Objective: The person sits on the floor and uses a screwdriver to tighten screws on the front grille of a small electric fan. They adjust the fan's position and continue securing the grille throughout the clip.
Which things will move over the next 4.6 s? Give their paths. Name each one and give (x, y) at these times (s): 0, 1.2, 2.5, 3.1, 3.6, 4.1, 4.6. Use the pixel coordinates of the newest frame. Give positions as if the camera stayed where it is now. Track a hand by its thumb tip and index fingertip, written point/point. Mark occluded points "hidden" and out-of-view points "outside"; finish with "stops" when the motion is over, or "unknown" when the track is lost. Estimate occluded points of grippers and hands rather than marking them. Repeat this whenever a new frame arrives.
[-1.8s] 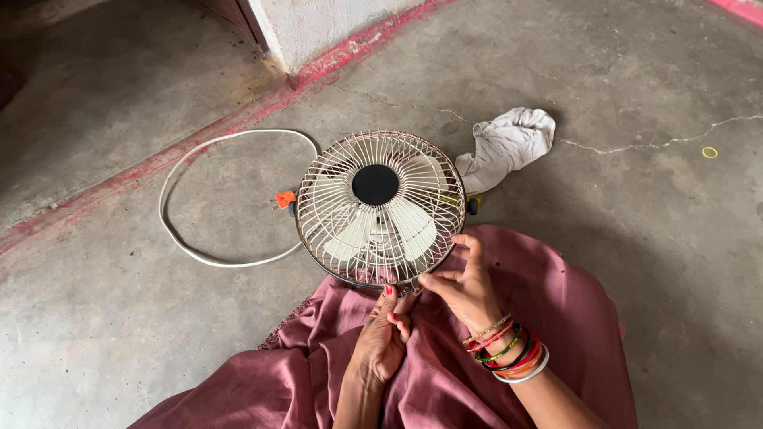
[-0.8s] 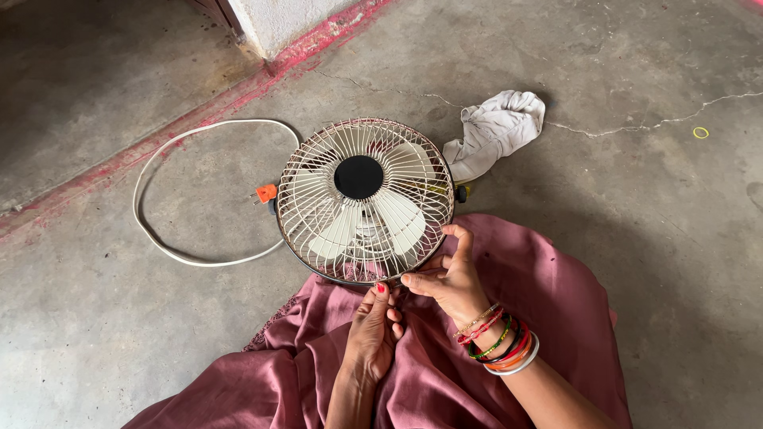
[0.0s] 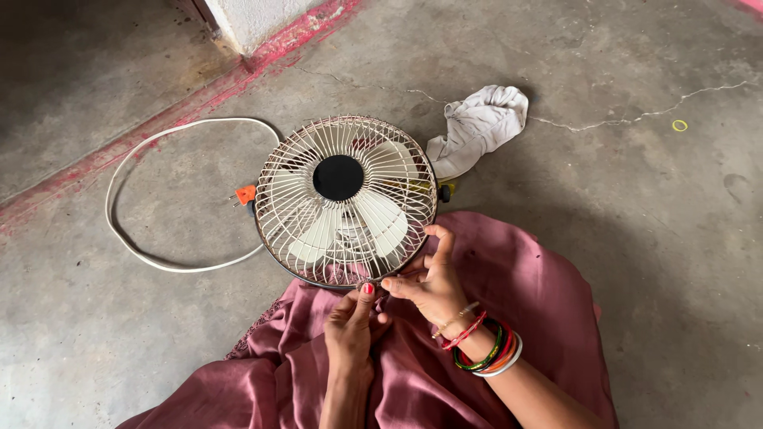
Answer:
left hand: (367, 288)/(374, 291) (339, 296)/(343, 289) (352, 301)/(429, 248) (361, 297)/(421, 264) (370, 300)/(423, 265) stops
right hand: (388, 282)/(423, 233) (389, 281)/(424, 230) (389, 279)/(436, 219) (397, 276)/(444, 226) (402, 287)/(439, 230) (447, 188)/(445, 173) (458, 189)/(456, 183)

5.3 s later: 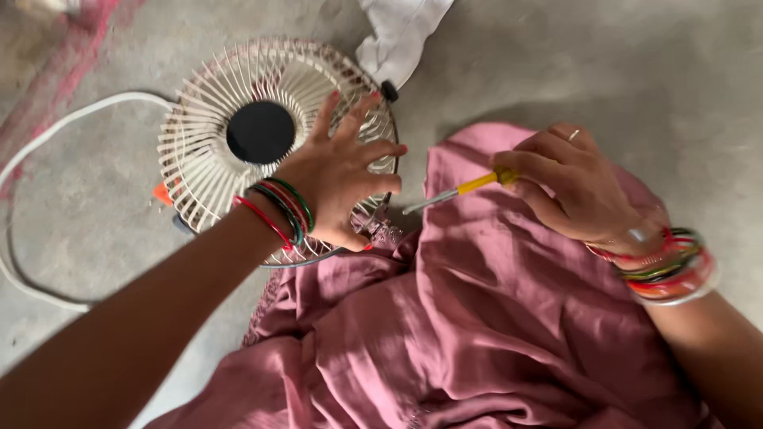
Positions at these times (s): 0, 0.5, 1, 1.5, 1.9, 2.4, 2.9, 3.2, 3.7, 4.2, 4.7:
screwdriver shaft with yellow sleeve: (463, 189) (429, 191) (431, 197) (427, 200) (419, 208) (412, 220) (408, 219) (409, 222) (405, 219) (406, 230) (413, 214)
translucent yellow screwdriver handle: (510, 175) (476, 160) (475, 169) (477, 170) (469, 179) (458, 197) (453, 190) (453, 201) (443, 200) (451, 209) (452, 196)
left hand: (354, 250)/(391, 189) (352, 270)/(400, 207) (351, 271)/(398, 209) (355, 278)/(410, 213) (346, 283)/(393, 224) (345, 283)/(382, 229) (335, 284)/(380, 229) (337, 282)/(381, 230) (330, 284)/(377, 231) (329, 280)/(380, 231) (325, 280)/(375, 232)
right hand: (506, 179)/(494, 162) (465, 179)/(455, 162) (463, 184)/(454, 170) (459, 196)/(446, 174) (449, 201)/(437, 180) (453, 211)/(445, 202) (450, 196)/(443, 182) (447, 213)/(438, 201) (445, 217)/(435, 186) (437, 214)/(451, 225) (453, 202)/(449, 185)

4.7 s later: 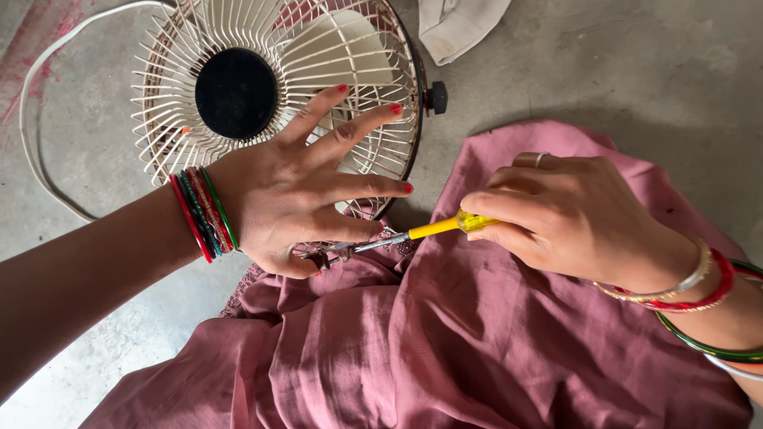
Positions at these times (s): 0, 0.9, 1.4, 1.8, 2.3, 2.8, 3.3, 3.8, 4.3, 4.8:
small electric fan with white wire grille: (277, 107) (278, 103) (271, 105) (276, 100) (278, 103) (285, 108) (268, 99) (238, 118) (236, 126) (233, 121)
screwdriver shaft with yellow sleeve: (417, 232) (412, 242) (406, 236) (411, 233) (469, 196) (518, 113) (573, 70) (524, 53) outside outside
translucent yellow screwdriver handle: (479, 219) (476, 235) (478, 224) (465, 227) (553, 201) (594, 156) (606, 199) (553, 165) (559, 186) (542, 154)
left hand: (296, 283)/(366, 242) (297, 273)/(364, 238) (293, 274)/(358, 236) (302, 278)/(377, 231) (324, 268)/(364, 226) (354, 242)/(364, 220) (310, 272)/(361, 230) (299, 274)/(374, 223) (301, 267)/(372, 223) (300, 265)/(372, 223)
right hand: (476, 230)/(477, 207) (462, 255)/(466, 241) (463, 246)/(464, 221) (457, 229)/(467, 217) (529, 210)/(506, 172) (579, 150)/(568, 132) (589, 101)/(570, 139) (532, 81)/(517, 99) (597, 22)/(572, 40) outside

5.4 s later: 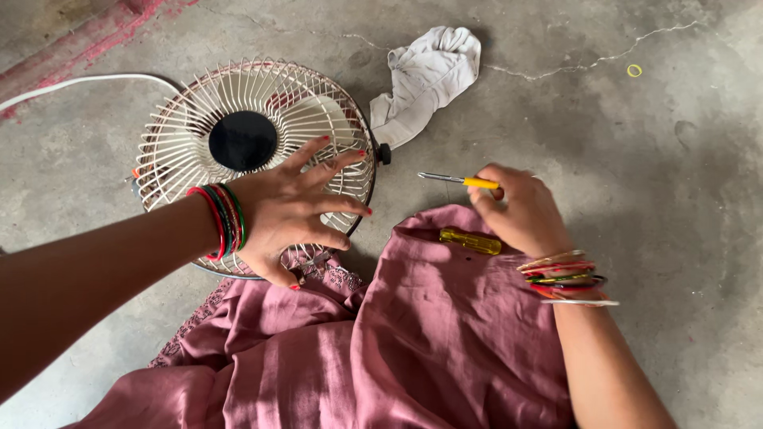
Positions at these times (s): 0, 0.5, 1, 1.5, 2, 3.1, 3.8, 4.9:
screwdriver shaft with yellow sleeve: (472, 181) (442, 202) (461, 214) (394, 268) (452, 235) (494, 130) (496, 163) (492, 166)
translucent yellow screwdriver handle: (470, 242) (449, 216) (432, 138) stops
right hand: (476, 190)/(478, 181) (442, 220)/(454, 208) (453, 244)/(460, 209) (421, 261)/(411, 254) (480, 236)/(478, 229) (504, 132)/(514, 137) (509, 169)/(514, 171) (504, 172)/(495, 185)

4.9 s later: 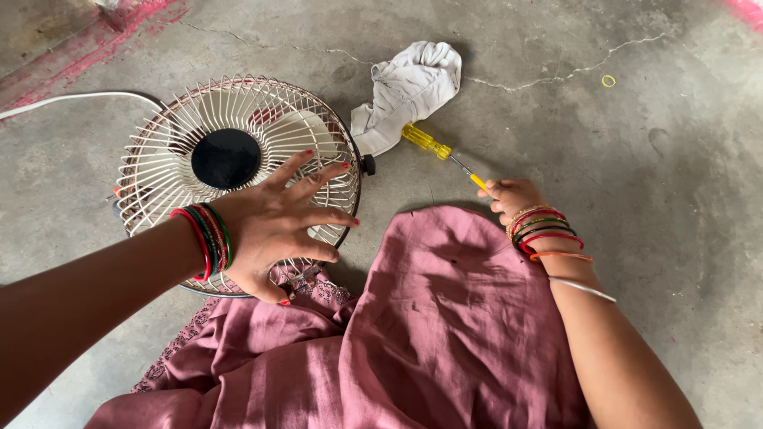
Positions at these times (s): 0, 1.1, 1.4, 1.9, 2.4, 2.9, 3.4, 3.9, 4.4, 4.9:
screwdriver shaft with yellow sleeve: (476, 179) (458, 131) (458, 208) (404, 193) (413, 198) (493, 225) (496, 236) (465, 242) (379, 278) (313, 310)
translucent yellow screwdriver handle: (426, 142) (426, 142) (426, 142) (426, 142) (395, 226) (432, 256) (432, 256) (401, 268) (344, 298) (293, 320)
right hand: (488, 184)/(480, 196) (479, 130)/(481, 132) (476, 210)/(479, 210) (389, 215)/(417, 205) (424, 226)/(424, 219) (508, 208)/(517, 223) (511, 220)/(526, 233) (472, 221)/(492, 227) (377, 269)/(409, 260) (326, 304)/(347, 286)

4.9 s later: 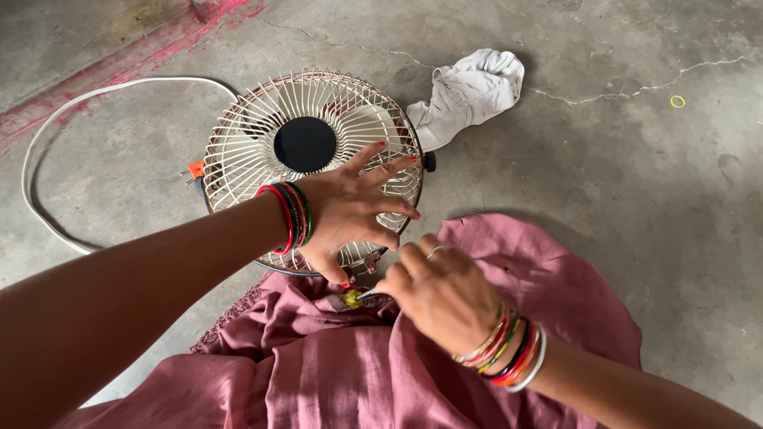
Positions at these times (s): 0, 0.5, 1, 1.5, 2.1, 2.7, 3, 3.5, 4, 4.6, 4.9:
small electric fan with white wire grille: (312, 170) (312, 172) (309, 175) (311, 179) (310, 178) (307, 185) (310, 189) (313, 188) (307, 182) (310, 174) (311, 174)
screwdriver shaft with yellow sleeve: (373, 291) hidden hidden hidden hidden hidden hidden (409, 302) (486, 240) (463, 250) (457, 262)
translucent yellow screwdriver handle: (353, 298) (307, 306) hidden hidden (284, 309) (305, 316) (318, 319) (339, 325) (466, 278) (459, 297) (452, 302)
left hand: (332, 284)/(397, 252) (328, 278)/(389, 251) (328, 286)/(393, 256) (329, 291)/(396, 257) (324, 262)/(387, 256) (328, 303)/(400, 265) (331, 300)/(394, 264) (336, 294)/(400, 262) (335, 288)/(394, 251) stops
right hand: (386, 287)/(407, 272) (332, 322)/(343, 310) (276, 328)/(301, 312) (272, 324)/(284, 300) (327, 307)/(333, 295) (254, 339)/(266, 331) (269, 325)/(278, 315) (428, 308)/(423, 301) (479, 228)/(485, 214) (463, 241)/(461, 241) (451, 252)/(453, 251)

